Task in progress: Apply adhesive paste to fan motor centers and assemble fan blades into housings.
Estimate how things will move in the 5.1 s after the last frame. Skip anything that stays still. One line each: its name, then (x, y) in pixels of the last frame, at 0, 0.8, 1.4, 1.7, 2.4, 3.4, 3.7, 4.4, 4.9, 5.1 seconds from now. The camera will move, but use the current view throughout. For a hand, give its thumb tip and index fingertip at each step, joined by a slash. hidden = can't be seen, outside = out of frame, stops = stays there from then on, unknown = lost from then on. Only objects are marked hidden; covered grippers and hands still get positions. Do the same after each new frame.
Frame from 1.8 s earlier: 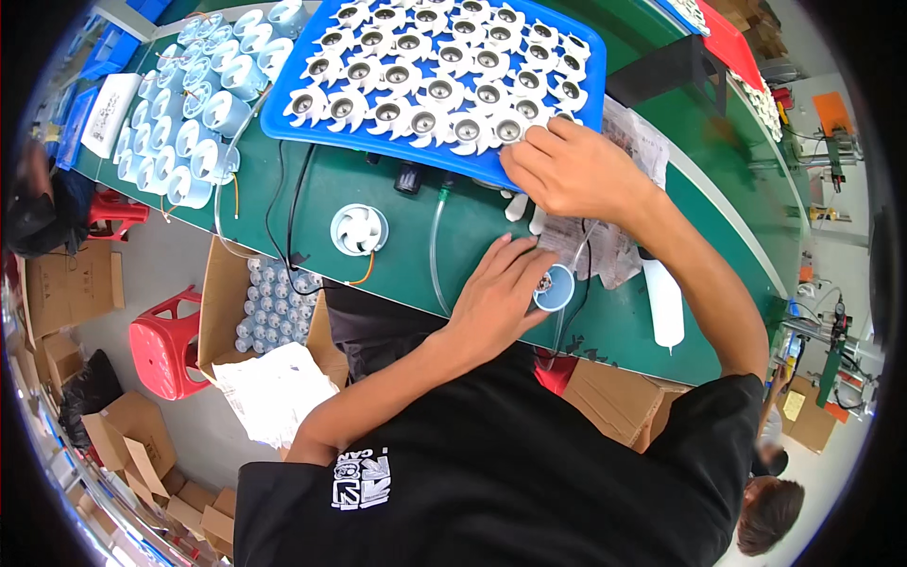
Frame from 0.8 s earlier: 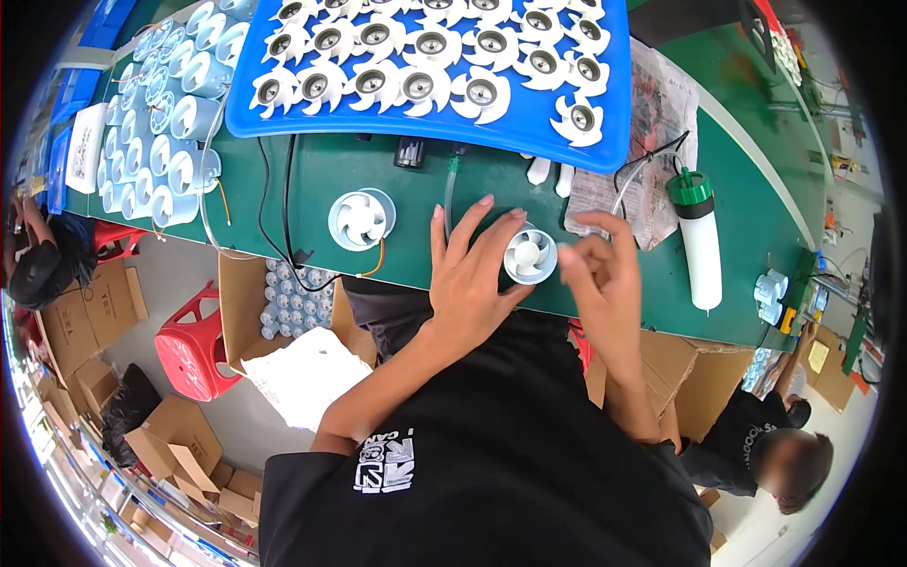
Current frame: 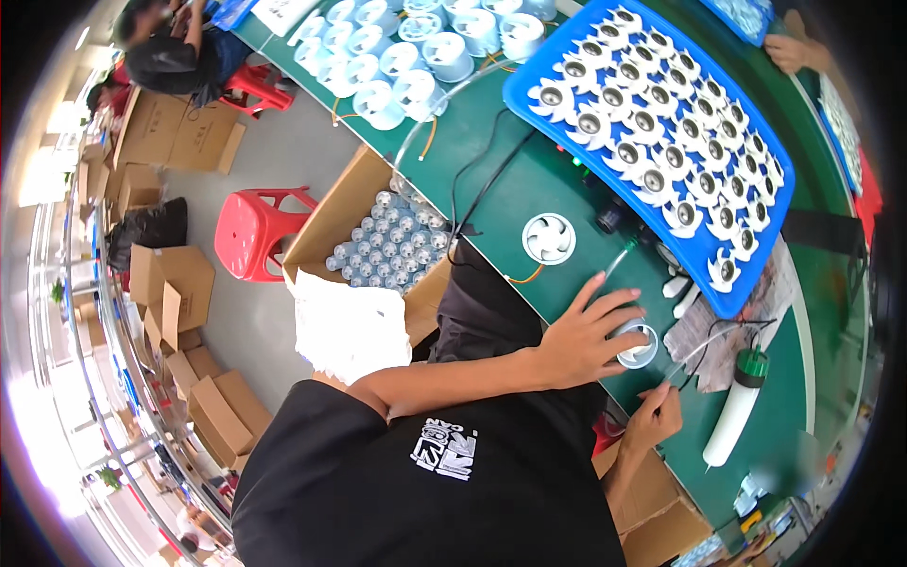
light blue fan housing: (635, 344) (379, 270) (425, 243) (462, 230) hidden hidden hidden hidden hidden hidden
white fan blade: (635, 343) (378, 269) (425, 243) (462, 230) hidden hidden hidden hidden hidden hidden
assembled blue fan with white blade: (548, 238) (548, 238) (548, 238) (548, 238) (548, 238) (385, 208) (455, 208) hidden hidden hidden
left hand: (621, 366)/(642, 341) (398, 276)/(372, 255) (437, 245)/(415, 246) (474, 236)/(453, 230) (402, 218)/(403, 210) (392, 209)/(369, 209) (470, 216)/(452, 209) (419, 213)/(419, 205) (489, 225)/(482, 257) (538, 226)/(526, 248)
right hand: (666, 382)/(649, 398) (543, 326)/(551, 338) (525, 312)/(527, 312) (531, 310)/(530, 313) (510, 310)/(514, 317) (534, 305)/(546, 329) (545, 306)/(557, 331) (518, 310)/(532, 331) (672, 413)/(682, 412) (763, 501)/(772, 501)

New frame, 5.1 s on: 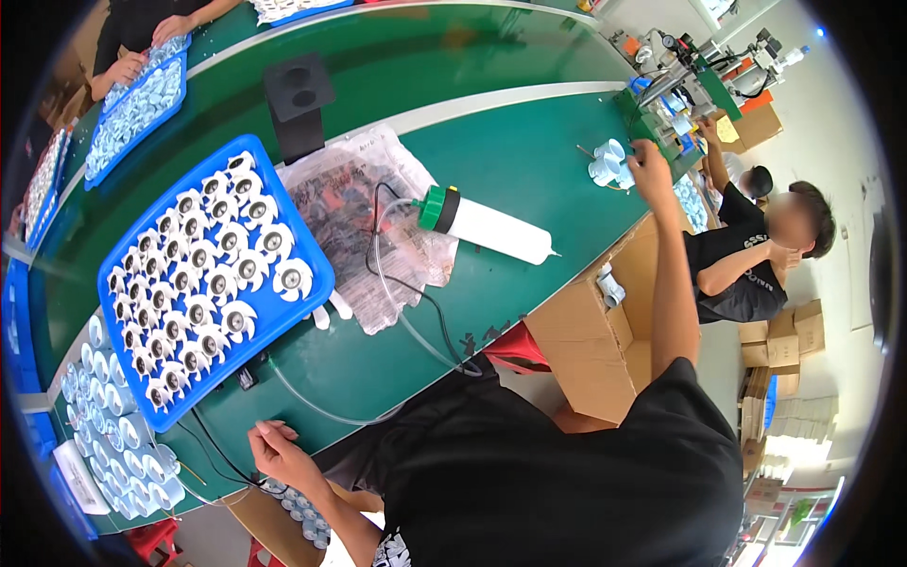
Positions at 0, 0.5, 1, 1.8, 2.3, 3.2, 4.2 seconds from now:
white glue dispenser with green cap: (489, 227) (489, 227) (489, 227) (486, 217) (498, 271) (450, 303) (442, 308)
light blue fan housing: hidden hidden (423, 351) (374, 391) (382, 383) (384, 378) (383, 374)
light blue fan housing: hidden hidden (376, 317) (331, 350) stops
light blue fan housing: hidden hidden (405, 286) (367, 344) stops
left hand: (259, 423)/(280, 432) (284, 422)/(297, 425) (278, 422)/(288, 422) (395, 393)/(349, 376) (398, 394)/(352, 369) (399, 386)/(353, 365) (402, 387)/(352, 363)
right hand: (624, 157)/(628, 143) (621, 165)/(624, 151) (457, 307)/(431, 298) (475, 230)/(480, 179) (623, 210)/(487, 142) (571, 266)/(439, 196) (580, 289)/(431, 202)

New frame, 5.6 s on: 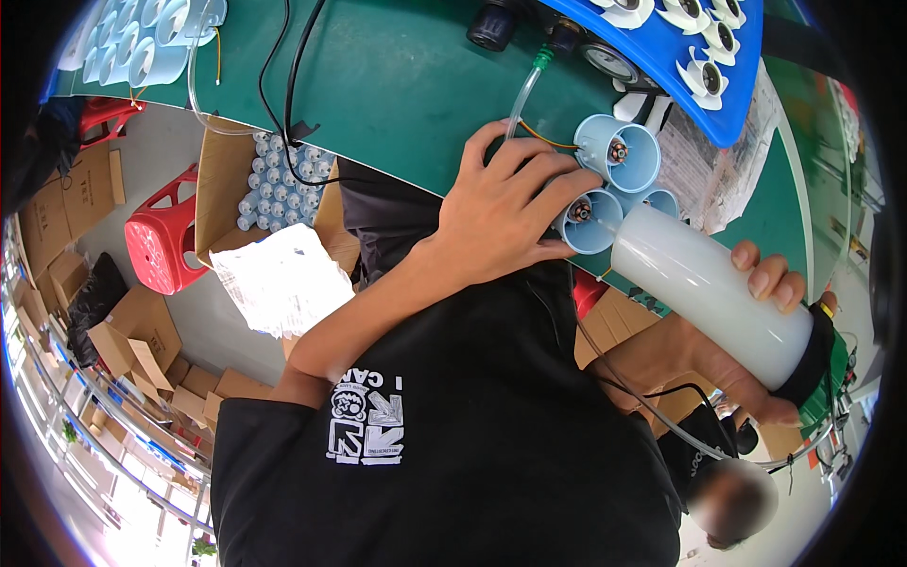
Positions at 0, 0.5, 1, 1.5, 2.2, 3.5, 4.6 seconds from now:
right hand: (762, 452)/(818, 293) (768, 442)/(828, 279) (769, 444)/(823, 289) (767, 443)/(824, 288) (783, 420)/(823, 308) (778, 418)/(818, 302) (773, 425)/(801, 308)

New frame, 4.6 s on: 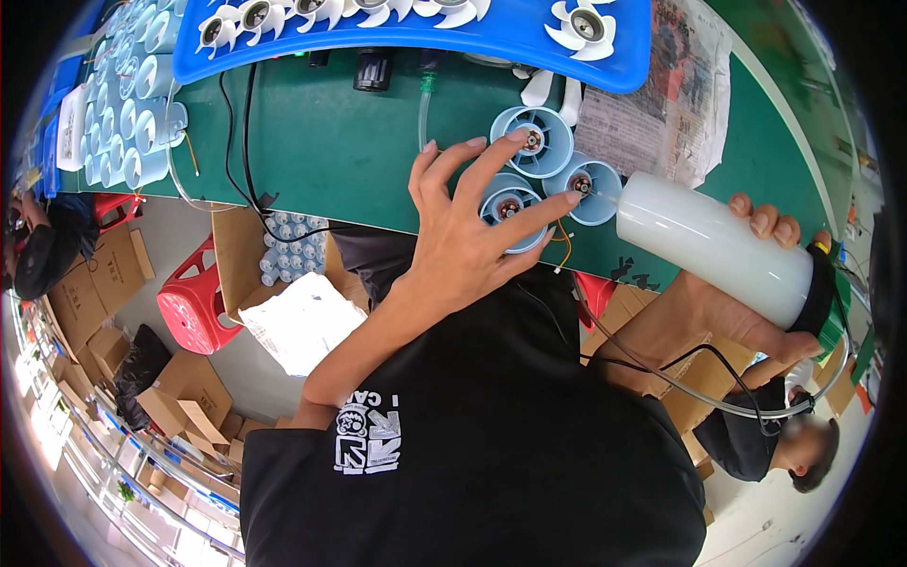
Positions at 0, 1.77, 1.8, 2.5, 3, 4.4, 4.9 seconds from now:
white glue dispenser with green cap: (726, 252) (710, 175) (710, 176) (708, 171) (707, 171) (722, 236) (722, 236)
right hand: (799, 389)/(800, 243) (829, 304)/(812, 135) (829, 299)/(805, 133) (830, 301)/(778, 135) (827, 301)/(793, 131) (516, 41)/(471, 17) (516, 26)/(478, 4)

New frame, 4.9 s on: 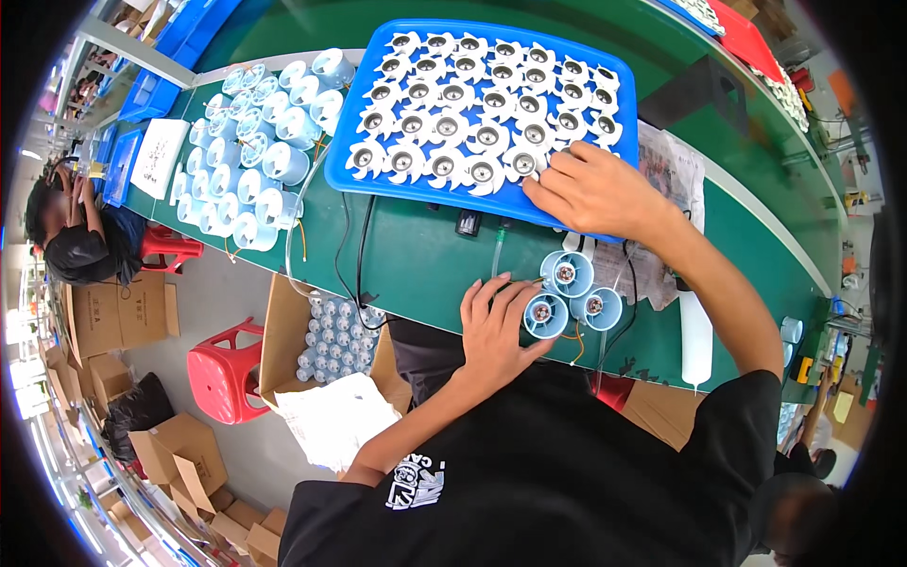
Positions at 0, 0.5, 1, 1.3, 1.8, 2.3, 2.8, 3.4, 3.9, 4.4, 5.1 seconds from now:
light blue fan housing: (544, 315) (545, 314) (541, 317) (534, 324) (532, 340) (503, 327) (390, 258) stops
light blue fan housing: (567, 274) (567, 274) (567, 274) (567, 274) (567, 274) (567, 274) (567, 274) (575, 262) (565, 278) (545, 291) (548, 304)
white fan blade: (524, 164) (529, 164) (583, 195) (540, 329) (530, 339) (500, 328) (386, 257) stops
white fan blade: (568, 158) (568, 158) (568, 158) (568, 158) (568, 158) (568, 158) (568, 158) (574, 169) (578, 178) (580, 266) (567, 315)
left hand: (549, 329)/(535, 288) (549, 328)/(534, 288) (544, 333)/(532, 288) (535, 347)/(530, 295) (530, 354)/(525, 303) (515, 345)/(500, 315) (415, 279)/(390, 258) (583, 290)/(569, 236) (571, 297)/(552, 247) (547, 309)/(538, 264) (542, 328)/(546, 273)
right hand: (556, 196)/(534, 180) (554, 196)/(538, 184) (602, 223)/(606, 209) (567, 333)/(568, 330) (545, 351)/(555, 357) (653, 333)/(637, 371) (592, 210)/(594, 201) (577, 175)/(576, 168) (596, 179)/(600, 172) (602, 286)/(599, 276) (593, 317)/(593, 314)

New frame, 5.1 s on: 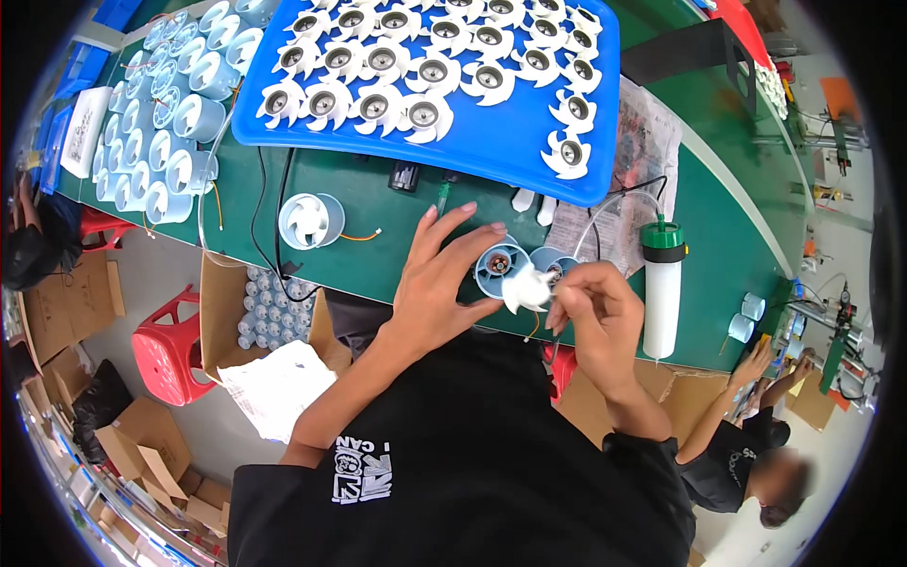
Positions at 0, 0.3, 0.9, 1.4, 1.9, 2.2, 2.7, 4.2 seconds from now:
light blue fan housing: (502, 269) (499, 259) (494, 244) (472, 234) stops
white fan blade: (527, 288) (498, 259) (492, 244) (471, 234) stops
white fan blade: (568, 153) (568, 153) (568, 153) (558, 135) (533, 149) (539, 145) (548, 139) (580, 231)
left hand: (494, 294)/(500, 234) (496, 282)/(497, 227) (493, 269)/(489, 216) (497, 302)/(510, 289) (547, 298)/(541, 233) (540, 295)/(548, 244) stops
right hand: (557, 288)/(556, 284) (533, 259)/(538, 251) (554, 222)/(574, 248) (547, 175)/(551, 160) (538, 171)/(548, 158) (557, 167)/(559, 153) (570, 190)/(568, 181) (600, 254)/(603, 242)

